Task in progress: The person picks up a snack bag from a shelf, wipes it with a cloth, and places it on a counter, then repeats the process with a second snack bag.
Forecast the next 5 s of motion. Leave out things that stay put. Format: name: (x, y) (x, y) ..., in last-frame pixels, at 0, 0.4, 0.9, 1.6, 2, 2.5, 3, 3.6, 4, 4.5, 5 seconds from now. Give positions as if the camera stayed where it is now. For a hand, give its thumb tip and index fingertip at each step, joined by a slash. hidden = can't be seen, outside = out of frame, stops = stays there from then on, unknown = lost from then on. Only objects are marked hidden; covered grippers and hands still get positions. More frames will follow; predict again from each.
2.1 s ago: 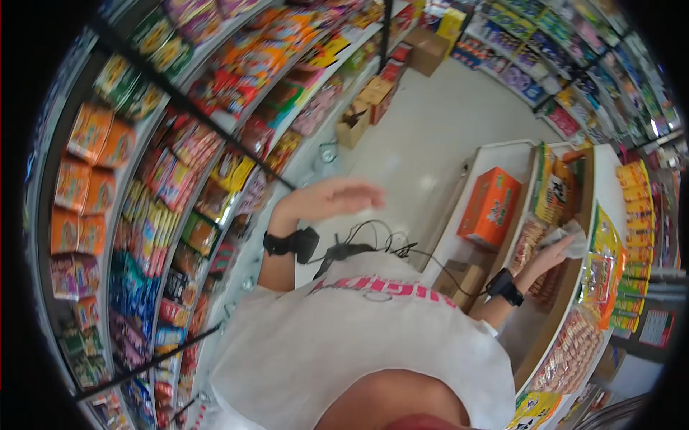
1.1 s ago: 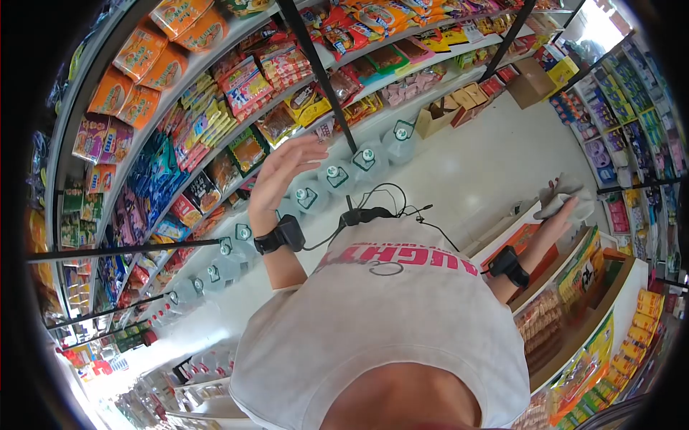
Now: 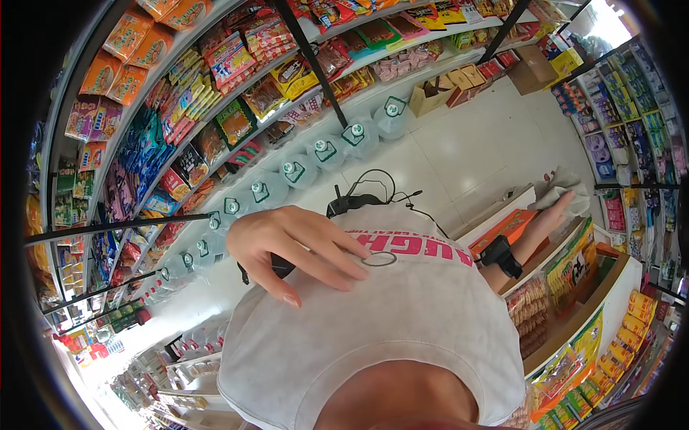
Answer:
grey cleaning cloth: (564, 192) (564, 191) (558, 186) (553, 184) (555, 186) (556, 183) (503, 138) (299, 102) (286, 100) (272, 97) (374, 86)
red and yellow snack bag: (264, 98) (264, 98) (264, 98) (264, 98) (264, 98) (264, 98) (264, 98) (264, 98) (262, 103) (261, 109) (292, 120)
left hand: (298, 307)/(339, 285) (277, 300)/(321, 280) (260, 281)/(298, 264) (248, 261)/(288, 247) (252, 251)/(292, 236) (289, 240)/(336, 227) (279, 99)/(294, 98) (254, 120)/(259, 121) (256, 116)/(259, 115) (250, 105)/(253, 106) (281, 127)/(276, 130)
right hand: (573, 191)/(565, 179) (572, 191)/(564, 179) (566, 186)/(557, 171) (561, 183)/(554, 170) (562, 184)/(558, 172) (558, 178)/(553, 169) (508, 127)/(498, 131) (292, 101)/(298, 108) (271, 99)/(272, 95) (268, 94)/(272, 98) (362, 90)/(362, 91)

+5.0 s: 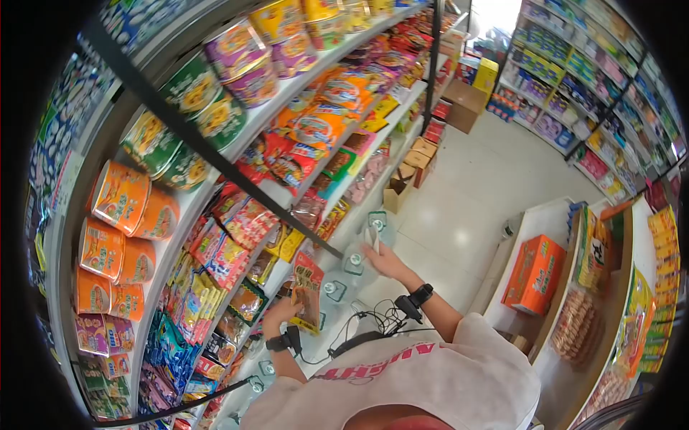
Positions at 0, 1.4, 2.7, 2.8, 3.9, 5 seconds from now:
grey cleaning cloth: (371, 235) (373, 272) (403, 217) (428, 191) (470, 240) (397, 207)
red and yellow snack bag: (307, 292) (382, 202) (436, 213) (417, 239) (406, 217) (364, 219)
left hand: (301, 304)/(297, 307) (345, 255)/(365, 229) (432, 279)/(426, 244) (426, 280)/(422, 246) (381, 242)/(368, 211) (364, 245)/(385, 234)
right hand: (364, 246)/(362, 244) (370, 305)/(372, 261) (395, 241)/(384, 196) (425, 204)/(430, 164) (442, 256)/(443, 233) (385, 222)/(387, 195)

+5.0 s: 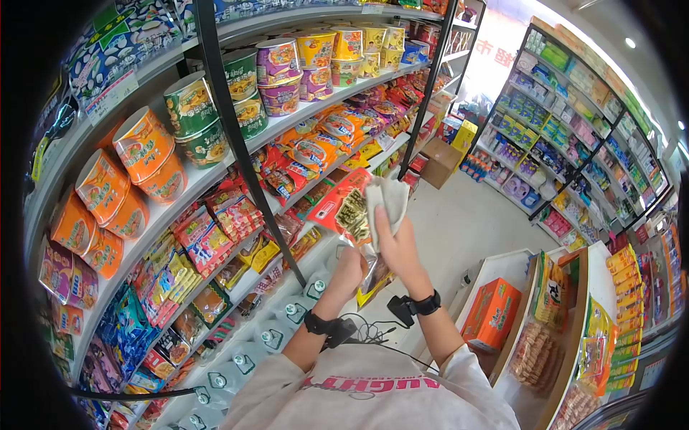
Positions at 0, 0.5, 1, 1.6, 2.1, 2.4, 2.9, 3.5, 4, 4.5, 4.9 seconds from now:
grey cleaning cloth: (386, 204) (369, 216) (376, 221) (356, 252) (386, 240) (387, 244) (366, 247) (385, 273) (521, 304) (579, 384) (594, 393)
red and yellow snack bag: (351, 224) (364, 258) (368, 260) (324, 249) (332, 230) (354, 218) (305, 239) (330, 247) (485, 269) (567, 345) (600, 365)
left hand: (350, 241)/(367, 237) (369, 252)/(377, 254) (360, 266)/(368, 260) (291, 241)/(315, 239) (314, 245)/(312, 231) (327, 247)/(295, 217) (283, 239)/(307, 229) (304, 242)/(323, 236) (474, 299)/(472, 294) (561, 348)/(560, 344) (602, 352)/(604, 332)
right hand: (378, 212)/(379, 196) (364, 221)/(362, 217) (369, 215)/(365, 221) (342, 263)/(343, 260) (375, 243)/(370, 241) (367, 259)/(371, 248) (341, 259)/(353, 234) (377, 273)/(374, 273) (521, 302)/(510, 297) (582, 376)/(580, 373) (594, 392)/(595, 397)

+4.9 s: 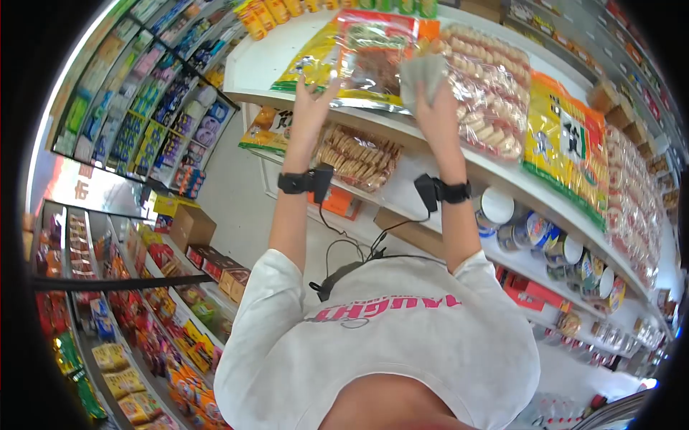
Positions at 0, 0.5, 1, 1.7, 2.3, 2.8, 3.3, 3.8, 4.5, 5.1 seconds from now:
grey cleaning cloth: (422, 81) (271, 213) (281, 361) outside (309, 427) (333, 417) outside outside outside outside
red and yellow snack bag: (375, 59) (362, 73) stops
left hand: (336, 87)/(306, 80) (267, 201)/(269, 189) (272, 356)/(270, 347) outside outside (326, 428)/(325, 422) outside outside outside outside
right hand: (419, 84)/(431, 73) (354, 218)/(338, 169) outside outside (318, 426)/(302, 416) (324, 415)/(326, 405) outside outside outside outside

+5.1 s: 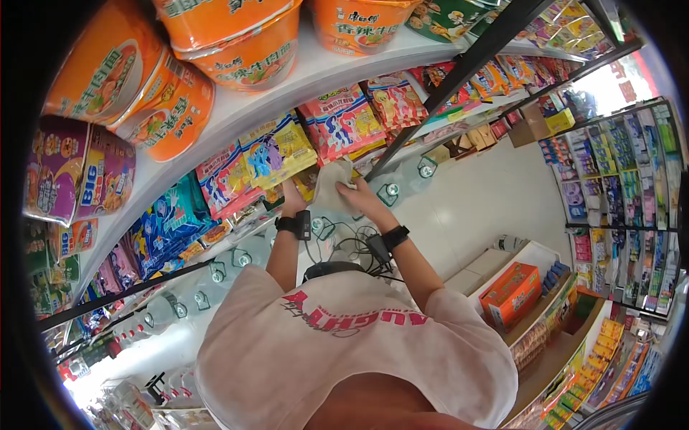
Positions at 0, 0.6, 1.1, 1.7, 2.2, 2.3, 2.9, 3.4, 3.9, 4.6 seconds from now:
grey cleaning cloth: (334, 185) (415, 208) (532, 287) (556, 291) (552, 313) (555, 315) (560, 302) (564, 301) (547, 303) (539, 312)
red and yellow snack bag: (306, 185) (430, 210) (514, 267) (546, 276) (542, 277) (544, 282) (545, 290) (529, 300) (543, 286) (553, 276)
left hand: (298, 170)/(304, 166) (419, 207)/(428, 199) (522, 262)/(528, 262) (554, 278)/(559, 275) (547, 275)/(551, 272) (550, 280)/(555, 280) (554, 293)/(551, 280) (535, 305)/(541, 287) (550, 281)/(552, 282) (554, 278)/(562, 274)
right hand: (336, 185)/(343, 178) (404, 219)/(413, 201) (527, 295)/(535, 281) (551, 297)/(553, 284) (551, 309)/(544, 301) (548, 321)/(557, 306) (541, 313)/(557, 297) (555, 313)/(562, 296) (530, 315)/(546, 300) (522, 324)/(541, 311)

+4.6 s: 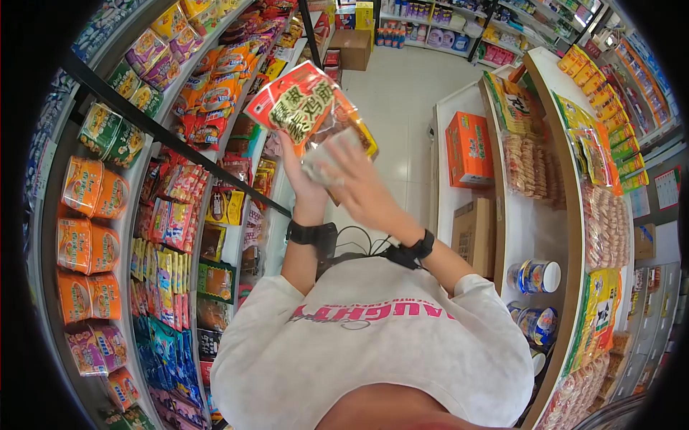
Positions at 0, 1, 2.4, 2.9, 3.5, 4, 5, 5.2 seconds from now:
grey cleaning cloth: (331, 157) (346, 126) (337, 138) (390, 144) (343, 171) (385, 144) (361, 160) (372, 148)
red and yellow snack bag: (310, 124) (326, 145) (338, 153) (327, 146) (303, 120) (313, 137) (314, 133) (309, 135)
left hand: (277, 133)/(306, 113) (301, 151)/(329, 128) (298, 138)/(328, 120) (283, 146)/(313, 126) (309, 131)/(331, 123) (290, 135)/(315, 121) (332, 139)/(342, 131) (307, 136)/(327, 126)
right hand: (339, 183)/(325, 154) (343, 149)/(349, 107) (342, 167)/(336, 135) (376, 152)/(385, 149) (342, 192)/(337, 152) (380, 143)/(374, 142) (374, 174)/(358, 143) (375, 173)/(370, 132)

